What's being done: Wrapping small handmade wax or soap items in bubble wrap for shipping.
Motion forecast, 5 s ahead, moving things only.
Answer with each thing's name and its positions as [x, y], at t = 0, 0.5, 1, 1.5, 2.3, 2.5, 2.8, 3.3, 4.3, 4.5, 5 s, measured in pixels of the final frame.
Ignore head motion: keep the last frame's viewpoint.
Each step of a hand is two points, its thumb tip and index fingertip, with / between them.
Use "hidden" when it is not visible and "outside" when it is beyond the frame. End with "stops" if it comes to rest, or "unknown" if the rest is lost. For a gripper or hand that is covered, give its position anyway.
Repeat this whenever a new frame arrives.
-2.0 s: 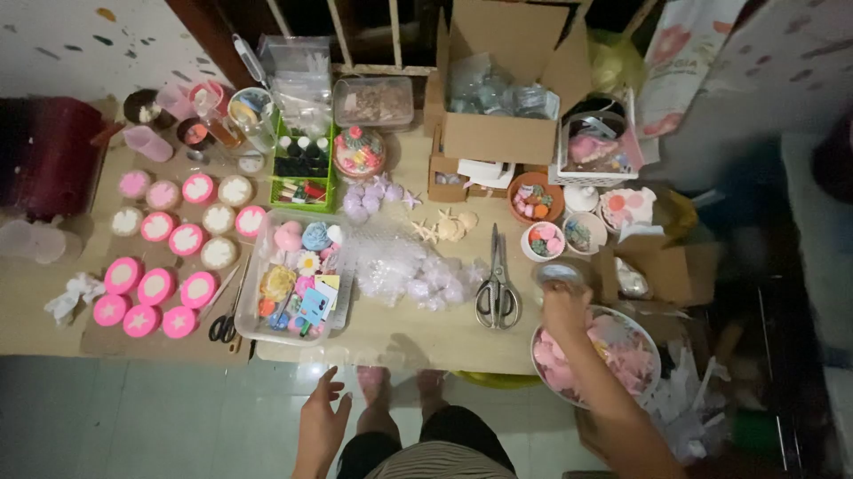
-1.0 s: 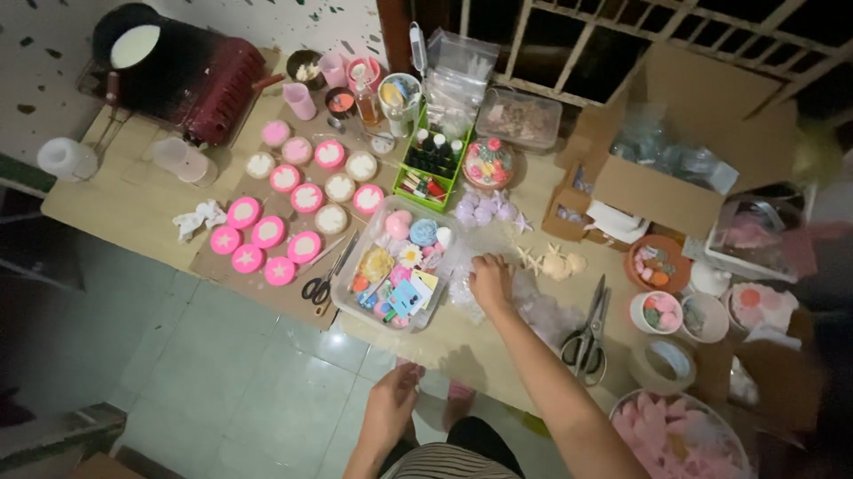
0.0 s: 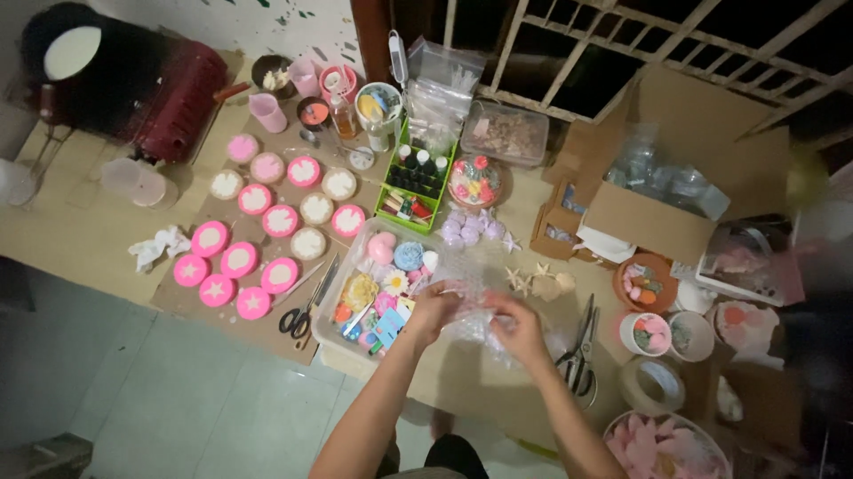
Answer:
lilac wax starfish: [512, 243] [507, 237] [478, 280] [472, 329] [466, 393] [461, 401] [471, 417] [484, 410] [503, 434] [504, 432] [473, 433]
piece of bubble wrap: [473, 314] [446, 289] [461, 288] [465, 320] [467, 395] [463, 406] [472, 415] [478, 404] [499, 420] [500, 420] [467, 419]
left hand: [458, 296]/[465, 286] [435, 316]/[442, 271] [451, 327]/[459, 262] [463, 369]/[474, 292] [464, 397]/[482, 360] [462, 394]/[478, 354] [467, 413]/[488, 362] [472, 395]/[495, 369] [491, 427]/[506, 404] [485, 420]/[493, 406] [453, 406]/[459, 404]
right hand: [491, 321]/[486, 308] [516, 249]/[514, 225] [490, 307]/[498, 279] [481, 350]/[491, 329] [495, 346]/[502, 310] [485, 406]/[488, 386] [492, 428]/[489, 418] [486, 456]/[486, 452] [517, 432]/[531, 413] [557, 418]/[557, 406] [499, 438]/[489, 433]

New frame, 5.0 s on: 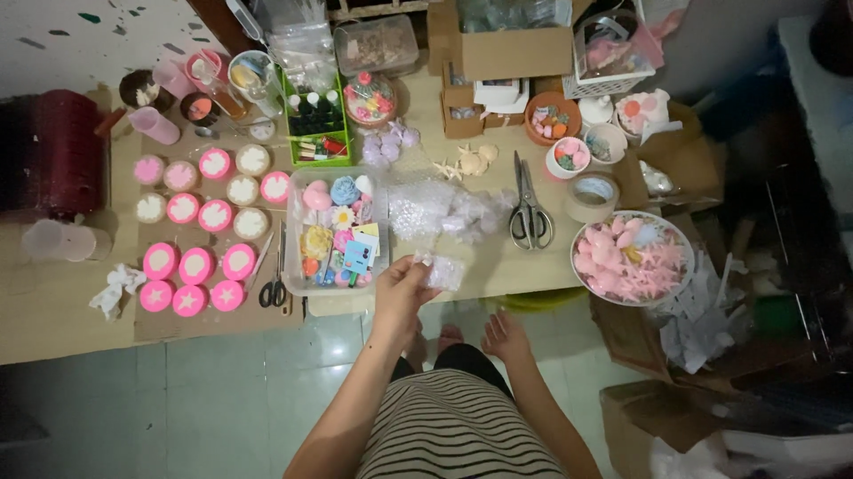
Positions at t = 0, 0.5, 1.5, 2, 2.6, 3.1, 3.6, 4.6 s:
lilac wax starfish: [443, 273] [456, 269] [482, 300] [486, 304] [480, 301] [490, 307] [495, 328] hidden
piece of bubble wrap: [441, 273] [456, 269] [482, 300] [487, 306] [485, 306] [493, 311] [497, 331] [502, 204]
left hand: [424, 265]/[430, 264] [434, 265]/[444, 261] [466, 285]/[477, 275] [471, 288]/[482, 281] [478, 317]/[483, 293] [488, 321]/[484, 290] [490, 339]/[492, 296] [411, 262]/[412, 266]
right hand: [504, 311]/[495, 311] [513, 302]/[516, 307] [507, 313]/[518, 294] [497, 302]/[512, 272] [508, 276]/[513, 268] [502, 277]/[504, 274] [508, 316]/[495, 292] [498, 190]/[502, 178]

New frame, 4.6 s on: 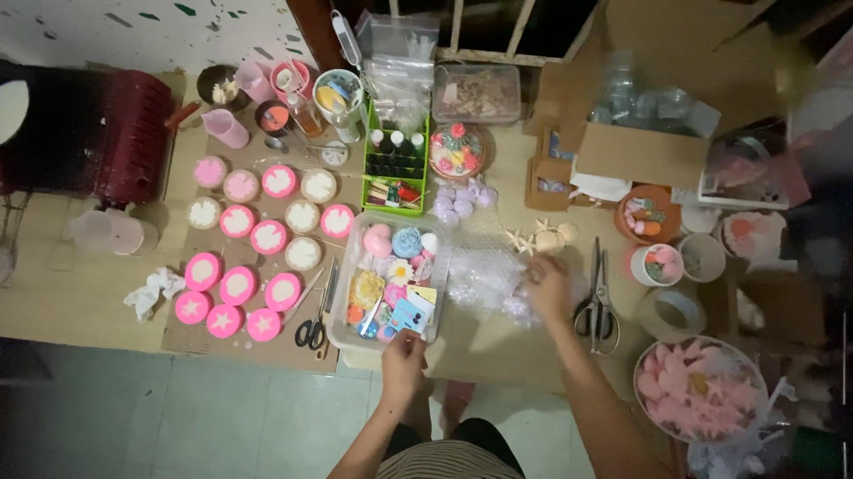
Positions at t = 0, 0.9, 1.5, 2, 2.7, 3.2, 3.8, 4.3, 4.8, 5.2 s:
lilac wax starfish: [475, 188] [475, 188] [481, 181] [482, 217] [455, 350] [465, 373] [475, 386] [473, 377] stops
piece of bubble wrap: hidden [462, 277] [417, 297] [422, 287] [441, 394] [455, 416] [466, 418] [463, 428] [464, 414] [473, 405]
left hand: [424, 339]/[424, 343] [466, 293]/[465, 284] [411, 293]/[421, 269] [413, 292]/[417, 258] [421, 353]/[447, 338] [437, 369]/[467, 359] [466, 429]/[486, 396] [461, 409]/[480, 383] [452, 385]/[473, 371] [462, 403]/[482, 377]
right hand: [526, 271]/[532, 259] [484, 231]/[485, 217] [478, 185]/[480, 164] [485, 220]/[487, 202] [464, 408]/[467, 381] [470, 420]/[482, 411] [507, 373]/[510, 326] [481, 434]/[483, 429] outside/[464, 457] [482, 432]/[480, 429]

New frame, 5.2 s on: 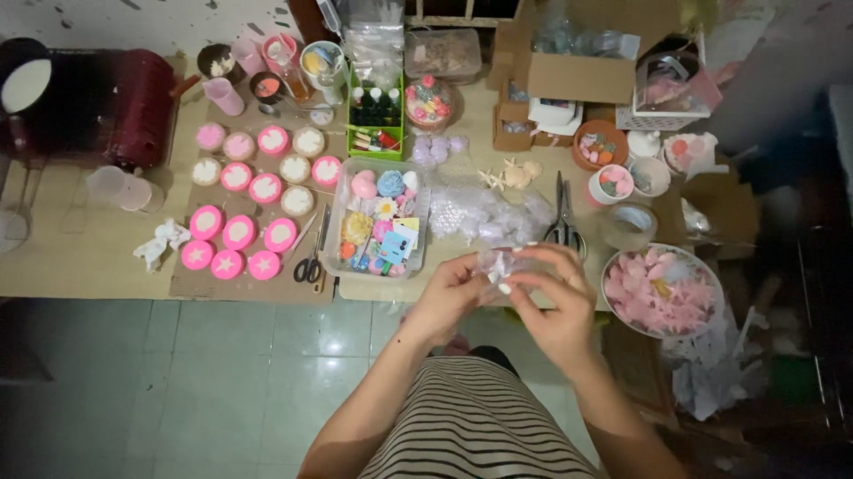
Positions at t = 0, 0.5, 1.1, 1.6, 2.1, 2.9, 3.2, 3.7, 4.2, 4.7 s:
lilac wax starfish: [500, 269] [503, 282] [475, 276] [454, 286] [462, 284] [509, 298] [510, 297] [510, 290] [512, 300] [516, 304]
piece of bubble wrap: [500, 274] [507, 283] [475, 276] [454, 286] [462, 284] [509, 299] [510, 299] [514, 297] [514, 306] [520, 309]
left hand: [489, 281]/[506, 260] [491, 286]/[509, 264] [461, 271]/[462, 268] [439, 282]/[441, 281] [445, 280]/[448, 264] [500, 277]/[512, 268] [506, 277]/[516, 273] [513, 312]/[517, 284] [502, 317]/[512, 293] [511, 321]/[517, 297]
right hand: [510, 288]/[510, 279] [515, 281]/[526, 262] [510, 311]/[507, 314] [477, 314]/[475, 308] [496, 310]/[495, 307] [541, 326]/[550, 306] [534, 306]/[551, 284] [534, 299]/[553, 275] [555, 305]/[537, 275] [550, 300]/[530, 270]

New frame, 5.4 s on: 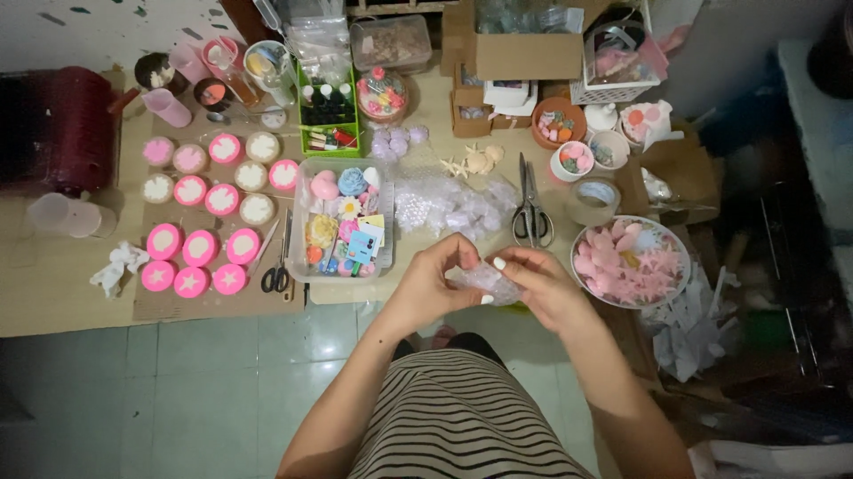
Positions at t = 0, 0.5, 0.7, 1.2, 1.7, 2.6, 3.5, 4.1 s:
lilac wax starfish: [485, 279] [474, 331] [464, 306] hidden hidden hidden hidden hidden
piece of bubble wrap: [485, 282] [474, 332] [464, 309] [514, 197] hidden hidden hidden hidden
lilac wax seashell: [418, 134] [418, 134] [418, 134] [418, 134] [418, 134] [465, 119] [416, 167] [421, 198]
piece of bubble wrap: hidden hidden hidden hidden [454, 181] [399, 189] [405, 175] [413, 196]
left hand: [482, 298]/[477, 267] [468, 343]/[479, 319] [463, 315]/[459, 295] [403, 279]/[406, 282] [416, 249]/[416, 245] [394, 184]/[401, 183] [394, 185]/[407, 146] [407, 212]/[418, 166]
right hand: [506, 266]/[494, 258] [490, 319]/[479, 312] [478, 316]/[472, 306] [514, 200]/[516, 186] [463, 167]/[462, 162] [464, 122]/[471, 99] [422, 172]/[417, 149] [431, 202]/[425, 178]

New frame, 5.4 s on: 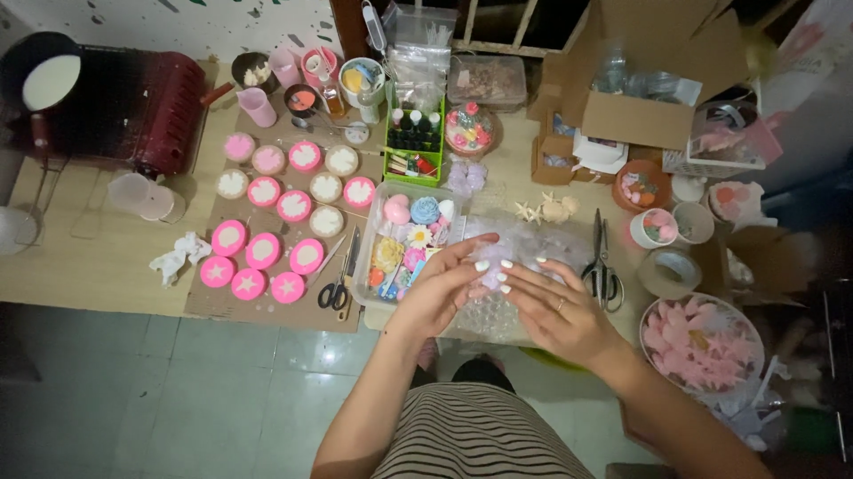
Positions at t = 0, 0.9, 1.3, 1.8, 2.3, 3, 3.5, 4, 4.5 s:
lilac wax seashell: [494, 271] [496, 269] [497, 281] [490, 281] [471, 273] [487, 288] [515, 319] [514, 325] [520, 320]
piece of bubble wrap: [492, 286] [500, 276] [498, 286] [490, 282] [470, 273] [488, 288] [517, 317] [518, 326] [523, 328]
left hand: [476, 272]/[496, 243] [489, 287]/[501, 255] [477, 295]/[497, 268] [479, 286]/[475, 271] [455, 276]/[453, 263] [478, 284]/[482, 269] [507, 305]/[513, 294] [509, 313]/[517, 303] [525, 348]/[521, 311]
right hand: [520, 306]/[511, 291] [508, 287]/[511, 275] [503, 293]/[518, 273] [533, 314]/[529, 312] [502, 364]/[500, 358] [529, 384]/[546, 375] [550, 355]/[571, 341] [538, 336]/[561, 318] [546, 328]/[564, 311]

